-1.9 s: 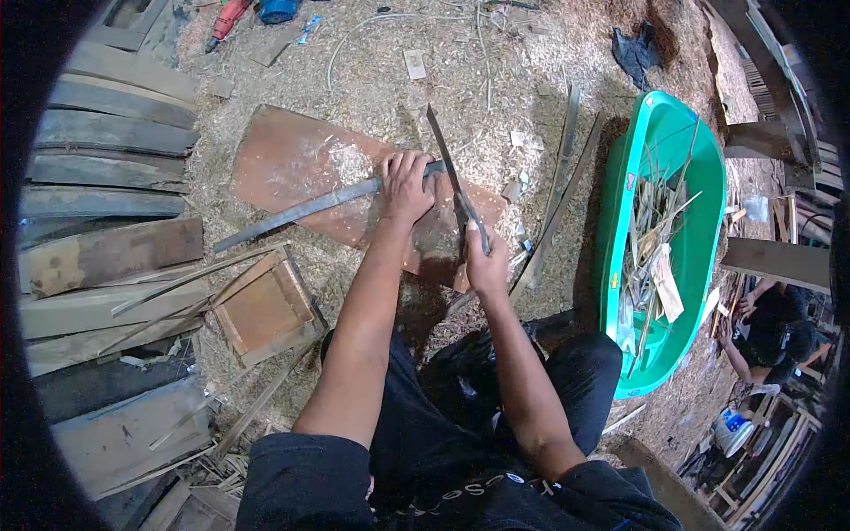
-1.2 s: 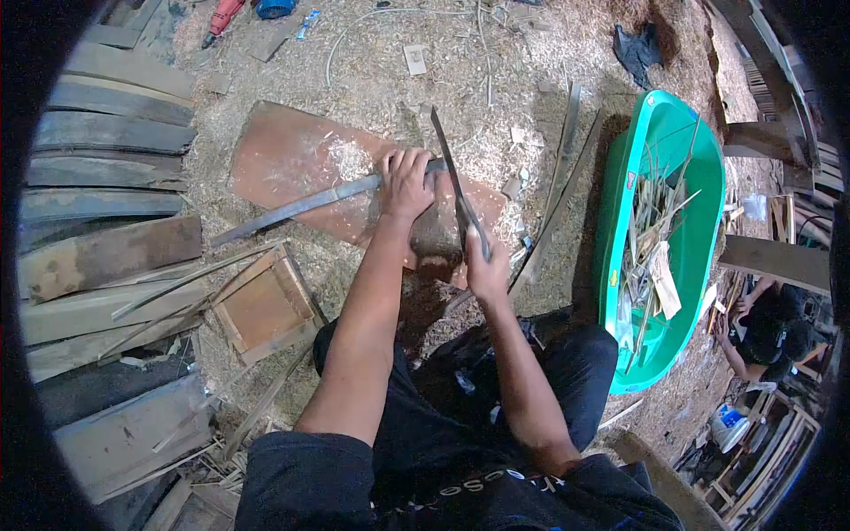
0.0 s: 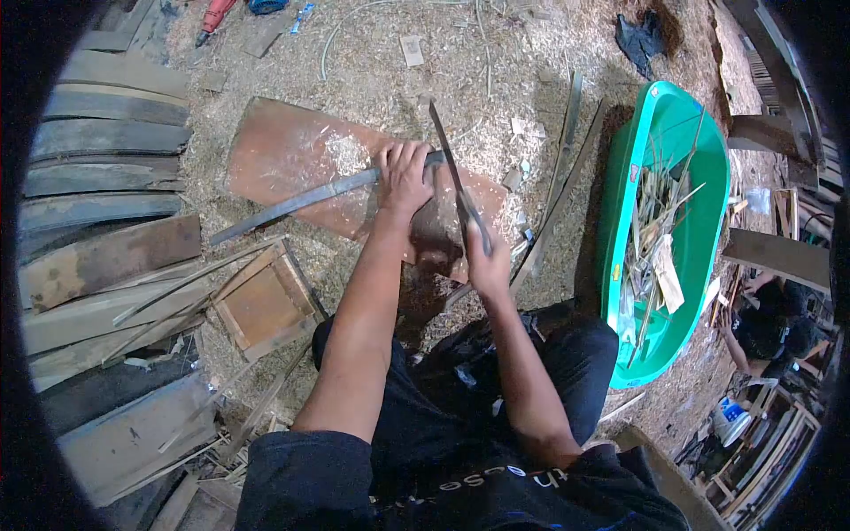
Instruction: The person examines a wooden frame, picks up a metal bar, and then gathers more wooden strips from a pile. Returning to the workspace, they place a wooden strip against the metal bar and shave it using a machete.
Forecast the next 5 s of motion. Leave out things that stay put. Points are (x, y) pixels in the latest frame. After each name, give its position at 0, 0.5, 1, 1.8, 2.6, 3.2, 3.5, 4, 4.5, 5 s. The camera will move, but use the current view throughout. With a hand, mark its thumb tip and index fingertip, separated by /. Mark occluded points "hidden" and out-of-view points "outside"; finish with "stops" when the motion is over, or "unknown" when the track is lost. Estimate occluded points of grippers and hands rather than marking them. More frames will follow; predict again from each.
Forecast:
curved gray wooden strip: (327, 190) (327, 188) (326, 189) (322, 178) stops
hand saw: (456, 177) (452, 162) (465, 202) (452, 164) (453, 154) (454, 159) (456, 156) (453, 153) (455, 167) (460, 176)
left hand: (431, 165)/(426, 146) (431, 165)/(428, 145) (432, 162)/(427, 143) (432, 163)/(429, 142) (433, 154)/(426, 141) (432, 146)/(428, 141) (433, 159)/(432, 144) stops
right hand: (472, 227)/(468, 234) (471, 208)/(465, 205) (480, 246)/(472, 239) (466, 206)/(460, 215) (465, 198)/(460, 217) (468, 201)/(463, 224) (474, 201)/(467, 214) (463, 210)/(460, 225) (466, 210)/(459, 224) (473, 224)/(463, 239)

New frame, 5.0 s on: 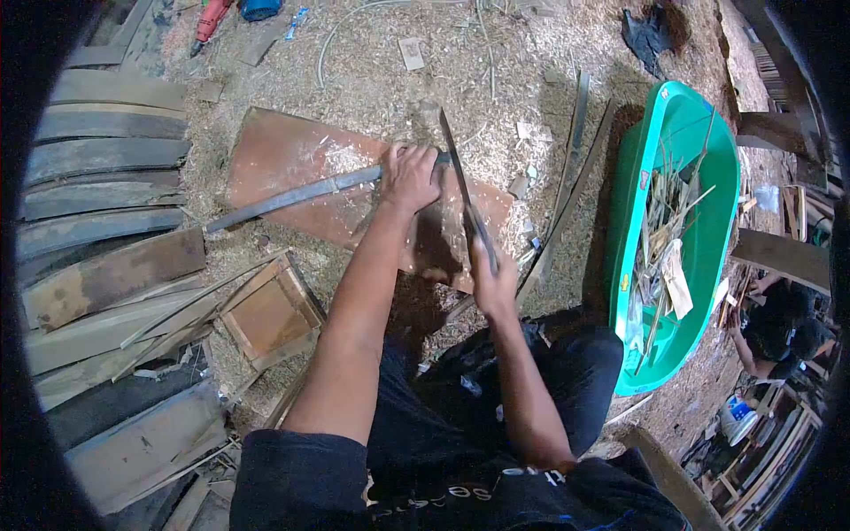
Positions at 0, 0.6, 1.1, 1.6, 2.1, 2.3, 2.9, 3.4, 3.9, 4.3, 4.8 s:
hand saw: (464, 189) (466, 193) (457, 163) (461, 171) (470, 199) (459, 167) (459, 165) (461, 169) (460, 175) (460, 173) (469, 207)
right hand: (477, 239)/(468, 253) (477, 234)/(471, 245) (474, 209)/(469, 217) (477, 213)/(470, 219) (481, 242)/(471, 250) (474, 207)/(468, 226) (477, 210)/(469, 215) (474, 213)/(469, 227) (471, 222)/(465, 227) (477, 225)/(468, 236) (484, 258)/(476, 269)

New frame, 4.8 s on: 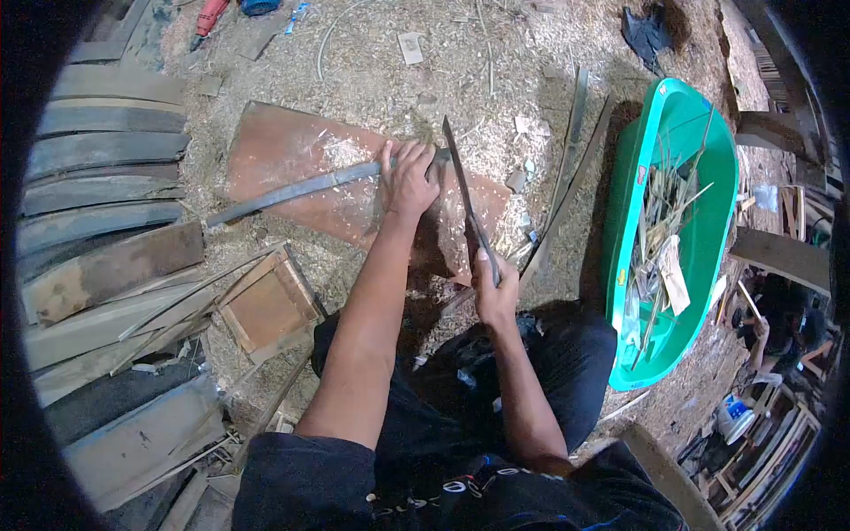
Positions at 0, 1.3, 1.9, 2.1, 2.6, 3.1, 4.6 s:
hand saw: (466, 199) (455, 159) (460, 164) (462, 176) (457, 163) (473, 173) (520, 197)
left hand: (433, 159)/(429, 143) (435, 160)/(430, 145) (434, 159)/(430, 143) (433, 158)/(430, 144) (433, 159)/(431, 143) (442, 161)/(435, 146) (443, 178)/(440, 163)
right hand: (481, 250)/(473, 261) (471, 200)/(467, 215) (474, 205)/(467, 223) (476, 220)/(470, 236) (474, 206)/(472, 226) (512, 206)/(499, 221) (509, 253)/(513, 251)

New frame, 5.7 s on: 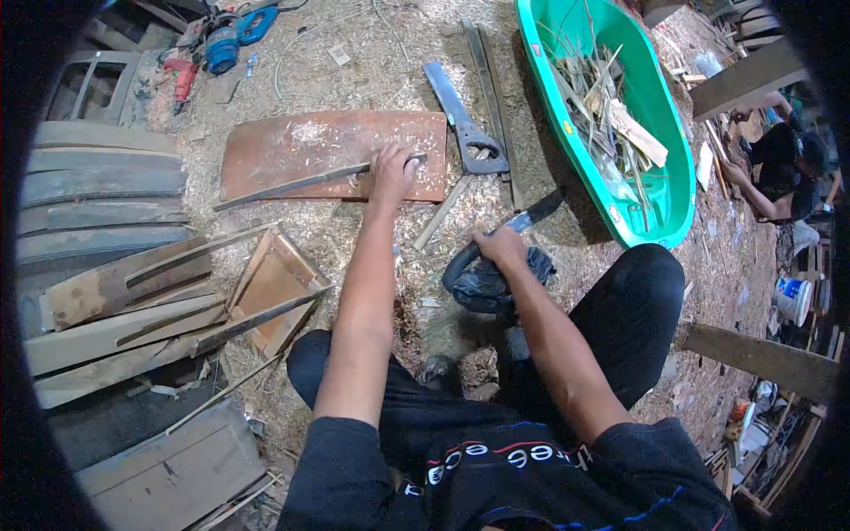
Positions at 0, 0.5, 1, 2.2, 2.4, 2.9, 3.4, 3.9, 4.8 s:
black machete: (521, 222) (494, 205) (408, 152) (406, 132) (407, 147) (412, 134) (411, 152) (416, 139) (410, 125)
left hand: (414, 160)/(412, 151) (396, 155)/(392, 146) stops
right hand: (474, 231)/(500, 242) (466, 222)/(471, 218) (417, 186)/(429, 185) (415, 173)/(425, 167) (419, 180)/(429, 182) (422, 176)/(428, 171) (421, 187)/(431, 183) (425, 177)/(434, 178) (423, 174)/(429, 175)

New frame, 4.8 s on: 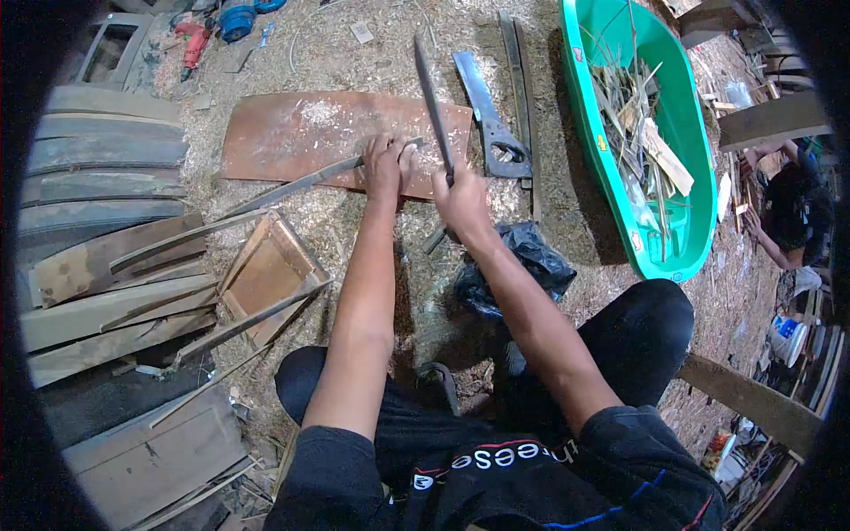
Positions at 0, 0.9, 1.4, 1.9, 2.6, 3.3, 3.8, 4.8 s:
curved gray wooden strip: (323, 174) (322, 174) (321, 174) (322, 171) (316, 127) stops
hand saw: (487, 117) (487, 117) (487, 117) (487, 117) (485, 104) (430, 96) (427, 95) (425, 91)
black machete: (436, 119) (433, 148) (439, 151) (518, 127) (512, 111) stops
left hand: (410, 145)/(406, 137) (413, 147)/(408, 142) (412, 149)/(408, 139) (412, 145)/(407, 131) (413, 100)/(410, 88) stops
right hand: (442, 174)/(449, 175) (444, 191)/(452, 189) (446, 192)/(454, 197) (516, 165)/(539, 159) (493, 142)/(505, 139) (442, 128)/(449, 138) (439, 131)/(447, 143) (438, 119)/(441, 134)

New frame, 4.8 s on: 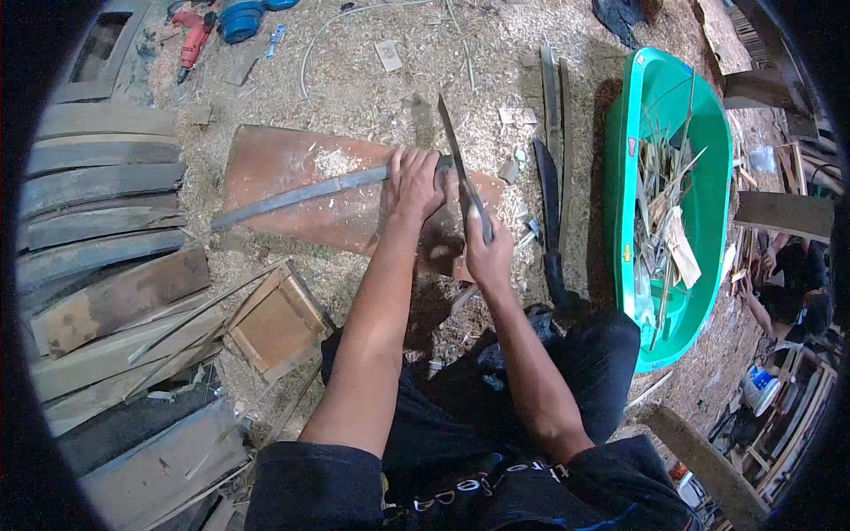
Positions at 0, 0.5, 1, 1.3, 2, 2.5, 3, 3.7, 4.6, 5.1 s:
hand saw: (461, 170) (461, 168) (465, 193) (462, 182) (459, 162) (462, 174) (466, 199) (461, 166) (465, 180) (468, 195)
right hand: (471, 213)/(470, 223) (473, 213)/(469, 222) (478, 236)/(473, 250) (474, 224)/(472, 233) (473, 211)/(468, 216) (475, 226)/(472, 221) (475, 238)/(470, 245) (474, 203)/(467, 216) (473, 224)/(472, 234) (474, 240)/(473, 240)

